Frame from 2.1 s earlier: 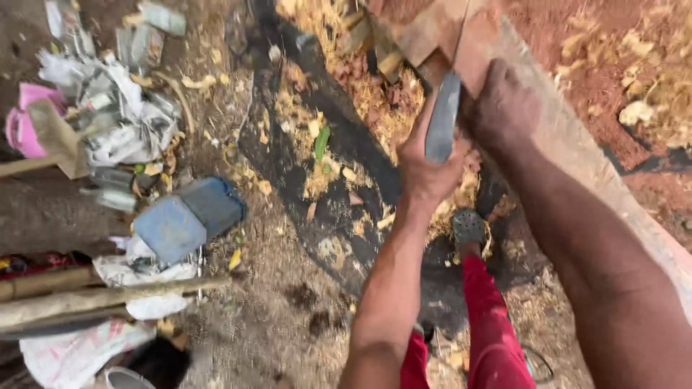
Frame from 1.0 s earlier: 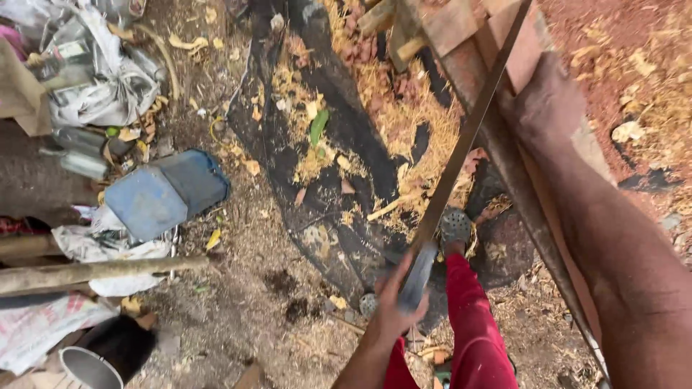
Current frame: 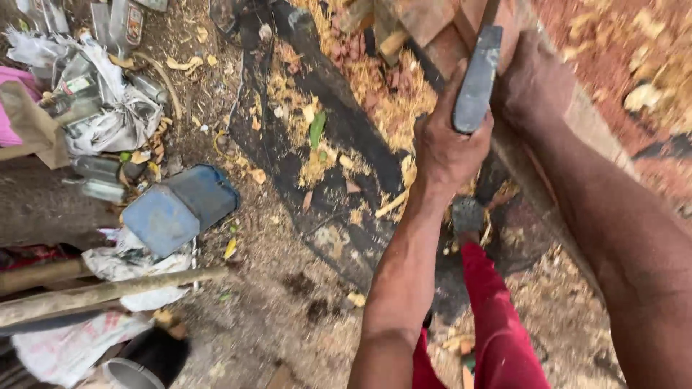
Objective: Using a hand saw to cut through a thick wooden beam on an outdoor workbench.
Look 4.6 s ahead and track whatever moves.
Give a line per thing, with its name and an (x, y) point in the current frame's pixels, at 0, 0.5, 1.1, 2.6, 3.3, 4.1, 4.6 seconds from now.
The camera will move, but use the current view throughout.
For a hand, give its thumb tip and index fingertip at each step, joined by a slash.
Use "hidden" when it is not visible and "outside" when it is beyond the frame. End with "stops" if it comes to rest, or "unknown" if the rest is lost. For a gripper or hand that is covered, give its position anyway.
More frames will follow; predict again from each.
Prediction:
hand saw with grey handle: (489, 27) (449, 141) (433, 199) (435, 195) (445, 168) (435, 199) (472, 74)
thick reddish wooden beam: (535, 162) (503, 39) (502, 39) (501, 40) (505, 36) (506, 34) (499, 30)
left hand: (488, 114)/(463, 63) (428, 263)/(408, 231) (404, 334)/(390, 309) (415, 343)/(392, 312) (421, 312)/(408, 282) (411, 338)/(393, 305) (456, 196)/(431, 152)
right hand: (499, 58)/(529, 42) (488, 60)/(535, 37) (491, 61)/(530, 42) (493, 70)/(527, 36) (481, 56)/(530, 39) (483, 63)/(532, 31) (481, 68)/(529, 41)

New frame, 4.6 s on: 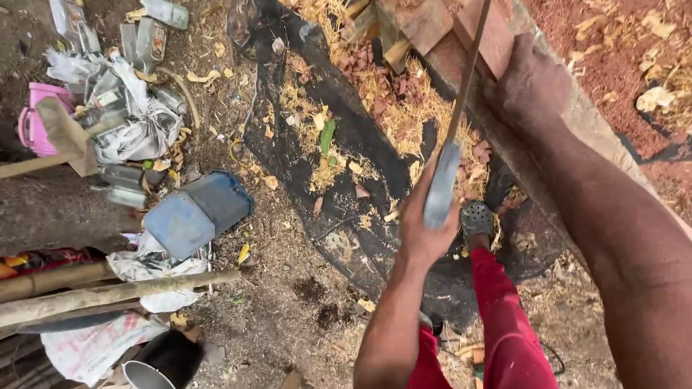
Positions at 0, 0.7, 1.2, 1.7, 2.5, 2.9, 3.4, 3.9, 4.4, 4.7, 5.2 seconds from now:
hand saw with grey handle: (465, 86) (476, 52) (479, 43) (438, 201) (442, 195) (473, 81) (477, 70) (436, 211) (490, 38) (474, 84) (454, 135)
thick reddish wooden beam: (493, 43) (494, 46) (497, 38) (498, 44) (505, 50) (504, 63) (503, 51) (503, 62) (510, 45) (553, 188) (552, 171)
left hand: (454, 200)/(429, 159) (472, 159)/(445, 113) (468, 153)/(451, 117) (416, 338)/(399, 308) (443, 255)/(426, 223) (473, 173)/(446, 128) (468, 170)/(445, 130) (415, 333)/(396, 310) (491, 115)/(451, 69) (491, 131)/(459, 95) (439, 238)/(427, 219)
right hand: (478, 79)/(523, 52) (478, 68)/(517, 49) (484, 70)/(522, 45) (486, 68)/(522, 53) (492, 77)/(537, 38) (488, 81)/(518, 55) (494, 75)/(533, 39) (494, 77)/(520, 54) (500, 68)/(532, 43) (505, 70)/(528, 58) (495, 66)/(534, 31)

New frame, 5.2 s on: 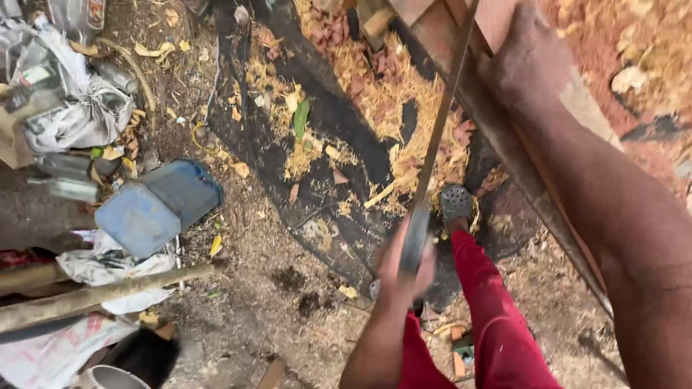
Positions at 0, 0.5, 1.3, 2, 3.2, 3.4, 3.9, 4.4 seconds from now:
hand saw with grey handle: (439, 130) (433, 160) (424, 189) (430, 166) (457, 78) (434, 146) (479, 15) (432, 174)
thick reddish wooden beam: (537, 168) (495, 55) (492, 49) (496, 38) (551, 193) (550, 179) (545, 181) (487, 20)
left hand: (424, 240)/(411, 220) (422, 289)/(399, 264) (402, 316)/(391, 295) (412, 299)/(394, 279) (456, 173)/(429, 141) (416, 269)/(396, 244) (482, 112)/(451, 74) (415, 334)/(394, 304)
right hand: (480, 55)/(523, 18) (472, 65)/(505, 50) (480, 64)/(513, 38) (482, 67)/(517, 34) (478, 66)/(515, 19) (485, 63)/(529, 18) (477, 59)/(519, 30) (484, 59)/(521, 28)

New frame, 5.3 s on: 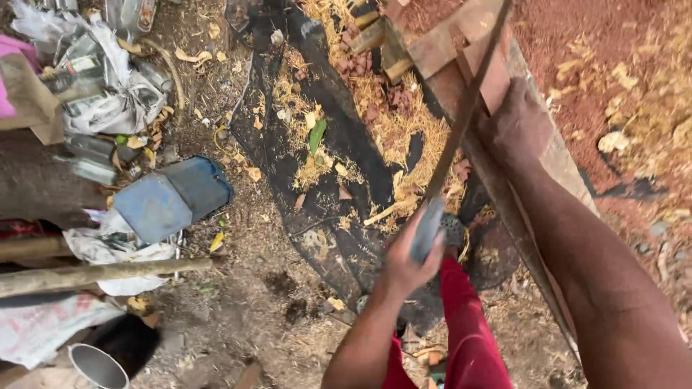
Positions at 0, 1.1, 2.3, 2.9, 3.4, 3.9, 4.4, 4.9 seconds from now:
hand saw with grey handle: (460, 128) (438, 163) (463, 99) (457, 111) (435, 190) (444, 156) (466, 103) (429, 147)
thick reddish wooden beam: (517, 205) (530, 209) (527, 209) (526, 202) (527, 209) (528, 210) (532, 213) (535, 211)
left hand: (441, 237)/(423, 204) (415, 295)/(393, 266) (466, 182)/(442, 146) (450, 205)/(427, 170) (402, 308)/(388, 284) (425, 271)/(407, 243) (462, 198)/(439, 164) (413, 260)/(392, 231)
right hand: (475, 101)/(510, 85) (476, 104)/(519, 87) (481, 100)/(516, 84) (480, 101)/(517, 84) (482, 103)/(523, 77) (477, 102)/(517, 84) stops

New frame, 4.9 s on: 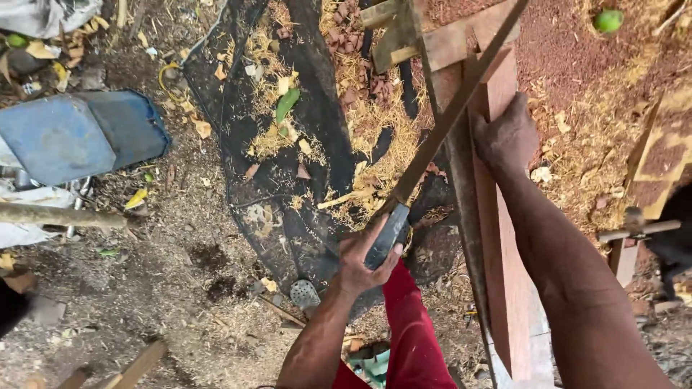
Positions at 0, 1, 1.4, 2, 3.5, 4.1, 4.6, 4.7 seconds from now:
hand saw with grey handle: (438, 135) (320, 240) (275, 303) (361, 189) outside outside (624, 90) (609, 101)
thick reddish wooden beam: (501, 216) (513, 214) (524, 239) (655, 251) outside (597, 314) (513, 245) (516, 249)
left hand: (397, 245)/(383, 213) (329, 298)/(309, 274) (273, 363)/(244, 344) (383, 209)/(374, 187) (564, 313)/(548, 278) (620, 256)/(608, 244) (535, 194)/(525, 186) (531, 196)/(521, 187)
right hand: (475, 115)/(512, 100) (481, 184)/(525, 155) (509, 243)/(537, 216) (651, 348)/(662, 288) outside outside/(628, 357) (534, 357)/(518, 346) (539, 364)/(523, 354)

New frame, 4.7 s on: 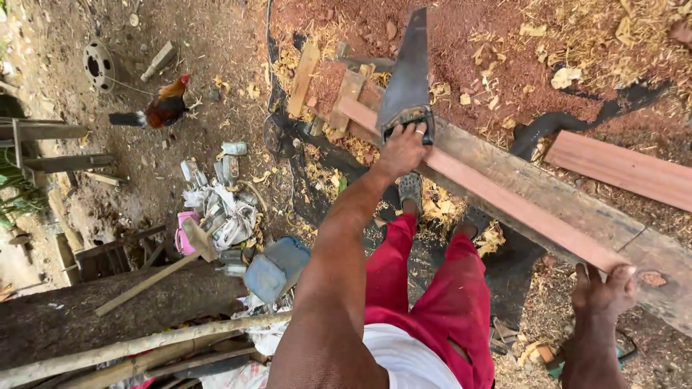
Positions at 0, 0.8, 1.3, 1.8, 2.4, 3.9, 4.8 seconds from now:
hand saw with grey handle: (409, 78) (425, 77) (435, 126) (574, 247) (498, 273) (539, 294) (523, 294)
thick reddish wooden beam: (478, 185) (486, 188) (469, 176) (469, 178) (498, 193) (484, 178) (487, 177)
left hand: (424, 154)/(423, 152) (437, 161)/(445, 160) (410, 169)/(418, 157) (473, 292)/(474, 252) (475, 298)/(482, 269) (452, 316)/(471, 300) (429, 319)/(449, 303)
right hand: (631, 269)/(625, 268) (642, 279)/(640, 257) (625, 267)/(620, 257) (589, 259)/(588, 250) (626, 259)/(621, 253) (645, 268)/(640, 262) (642, 266)/(633, 262)

